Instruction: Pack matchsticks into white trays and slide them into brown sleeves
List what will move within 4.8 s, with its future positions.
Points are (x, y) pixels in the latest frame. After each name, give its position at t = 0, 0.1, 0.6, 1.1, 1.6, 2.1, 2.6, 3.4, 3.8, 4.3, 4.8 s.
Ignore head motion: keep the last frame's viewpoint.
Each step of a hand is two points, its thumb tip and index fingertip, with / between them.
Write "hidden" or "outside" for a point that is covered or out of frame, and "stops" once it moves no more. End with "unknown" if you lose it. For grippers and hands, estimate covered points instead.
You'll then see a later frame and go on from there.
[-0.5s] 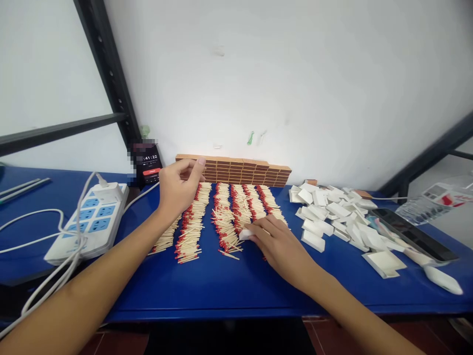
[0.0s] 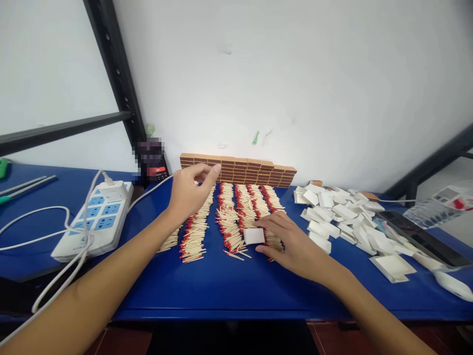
white matchbox tray: (253, 236) (253, 237) (254, 232) (278, 221) (306, 168) hidden hidden hidden hidden hidden hidden
brown matchbox sleeve: (316, 183) (316, 183) (316, 183) (316, 183) (316, 183) (316, 183) (323, 167) (258, 203) (251, 199) (252, 198) (272, 182)
left hand: (221, 169)/(217, 182) (231, 184)/(226, 184) (248, 235)/(249, 202) (256, 256)/(259, 207) (253, 252)/(263, 212) (252, 232)/(262, 209) (247, 217)/(257, 200) (254, 215)/(247, 188) (249, 210)/(249, 193) (244, 208)/(242, 194) (240, 203)/(229, 190)
right hand: (258, 245)/(251, 227) (258, 243)/(251, 229) (256, 238)/(249, 226) (278, 229)/(274, 219) (299, 173)/(306, 172) (336, 170)/(335, 173) (312, 173)/(321, 176) (258, 213)/(246, 197) (255, 207)/(252, 191) (255, 205)/(252, 204) (274, 182)/(275, 189)

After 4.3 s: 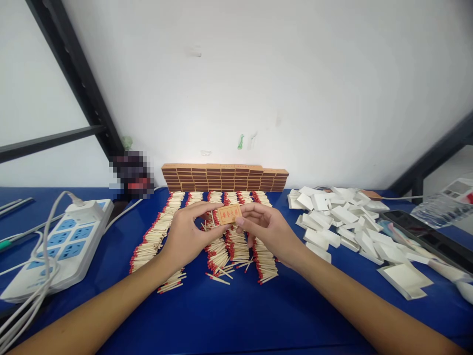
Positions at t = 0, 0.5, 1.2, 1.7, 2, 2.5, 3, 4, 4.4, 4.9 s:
brown matchbox sleeve: (231, 214) (256, 193) (270, 169) stops
white matchbox tray: (219, 216) (215, 209) (214, 211) (215, 212) (216, 213) (218, 212) (217, 215) (142, 334) (123, 286) (131, 277)
bunch of red-tipped matchsticks: (217, 216) (215, 207) (214, 209) (215, 210) (216, 211) (218, 210) (217, 214) (140, 325) (138, 312) (136, 297)
left hand: (227, 224)/(224, 208) (223, 217)/(213, 203) (221, 218)/(211, 205) (222, 219)/(212, 206) (222, 220)/(213, 205) (224, 221)/(214, 206) (222, 219)/(214, 209) (162, 163)/(166, 174) (154, 161)/(156, 170) (154, 162)/(156, 171)
right hand: (235, 223)/(236, 219) (259, 192)/(263, 198) (271, 167)/(278, 174) (272, 171)/(277, 173) (262, 174)/(275, 170) (260, 174)/(270, 175) (228, 225)/(220, 212) (145, 342)/(157, 328) (118, 298)/(135, 290) (118, 298)/(133, 269)

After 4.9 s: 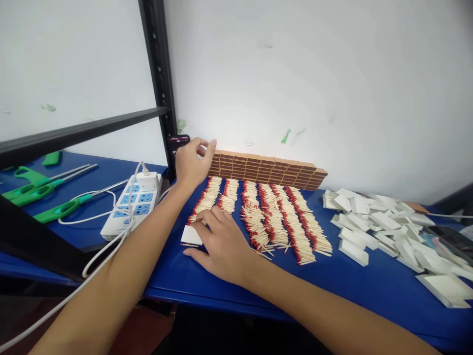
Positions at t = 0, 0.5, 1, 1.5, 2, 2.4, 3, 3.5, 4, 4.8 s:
white matchbox tray: (191, 236) (193, 241) (185, 251) (183, 267) (354, 166) hidden hidden hidden hidden hidden
bunch of red-tipped matchsticks: (196, 252) (193, 242) stops
white matchbox tray: hidden hidden hidden hidden hidden hidden hidden (383, 192) (397, 182) (313, 188)
left hand: (216, 142)/(212, 151) (219, 148)/(215, 154) (223, 153)/(219, 158) (220, 154)/(217, 158) (224, 159)/(222, 162) (239, 170)/(236, 170) (244, 176)/(244, 177) (246, 180)/(246, 181) (246, 179)/(247, 181) (254, 187)/(253, 183)
right hand: (184, 249)/(191, 230) (192, 249)/(195, 232) (187, 260)/(187, 246) (184, 278)/(187, 260) (347, 173)/(350, 165) (377, 183)/(372, 186) (390, 181)/(384, 190) (374, 191)/(386, 201) (381, 181)/(398, 194) (320, 185)/(318, 193)

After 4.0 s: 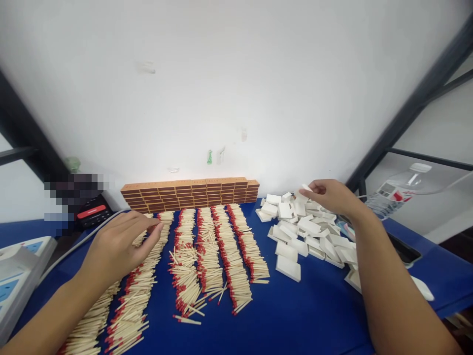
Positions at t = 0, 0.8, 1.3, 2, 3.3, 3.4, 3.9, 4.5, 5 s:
white matchbox tray: (307, 188) (237, 216) (199, 262) (203, 260) (204, 265) (205, 265) (207, 269) (206, 273) (198, 252)
few red-tipped matchsticks: hidden hidden hidden hidden (236, 279) (236, 278) (235, 267) (208, 277) hidden
left hand: (160, 227)/(161, 229) (170, 236)/(169, 229) (200, 274)/(201, 249) (203, 275)/(198, 251) (205, 279)/(200, 256) (205, 280)/(201, 256) (208, 283)/(204, 259) (213, 287)/(206, 263) (203, 268)/(192, 246)
right hand: (297, 190)/(312, 198) (240, 214)/(244, 219) (214, 263)/(208, 272) (248, 314)/(247, 309) (239, 281)/(247, 281) (239, 279)/(246, 280) (235, 271)/(240, 273) (212, 278)/(213, 279) (235, 290)/(232, 295)

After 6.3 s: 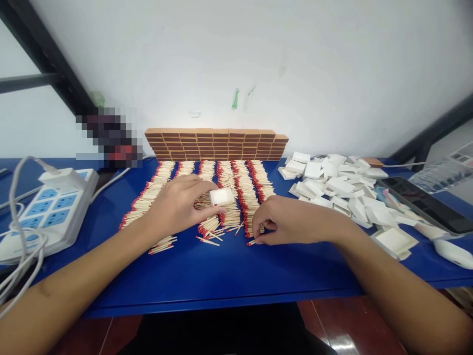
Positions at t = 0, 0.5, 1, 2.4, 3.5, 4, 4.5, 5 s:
white matchbox tray: (222, 197) (227, 203) (226, 207) (226, 210) (225, 194) (222, 193) (231, 207) (236, 213)
few red-tipped matchsticks: hidden (224, 209) (225, 212) (224, 214) (224, 197) (224, 196) (229, 203) (232, 218)
red-tipped matchstick: (255, 242) (238, 203) (234, 210) (226, 208) hidden hidden (233, 203) (234, 216)
left hand: (225, 210)/(217, 190) (230, 218)/(223, 195) (232, 221)/(225, 199) (234, 225)/(228, 201) (217, 203)/(221, 196) (222, 204)/(218, 205) (235, 223)/(237, 195) (236, 224)/(239, 205)
right hand: (261, 239)/(256, 245) (241, 206)/(244, 210) (235, 211)/(237, 214) (233, 214)/(236, 215) (238, 200)/(239, 200) (231, 199)/(237, 199) (231, 206)/(236, 213) (233, 206)/(238, 215)

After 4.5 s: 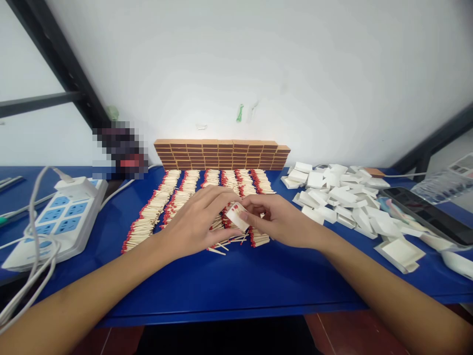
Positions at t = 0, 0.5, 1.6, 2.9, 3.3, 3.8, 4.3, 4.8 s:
white matchbox tray: (239, 216) (243, 222) (236, 218) (230, 197) stops
few red-tipped matchsticks: (236, 212) (240, 227) (234, 224) hidden hidden hidden hidden hidden
red-tipped matchstick: (240, 212) (242, 225) (236, 223) hidden hidden hidden hidden hidden
left hand: (243, 232)/(245, 204) (244, 233)/(246, 214) (240, 224)/(238, 212) (231, 208)/(228, 190) stops
right hand: (239, 214)/(243, 222) (241, 215)/(245, 223) (245, 222)/(245, 223) (247, 245)/(245, 248) (248, 241)/(249, 244) (251, 240)/(250, 247) (250, 239)/(247, 245) (249, 240)/(242, 241)

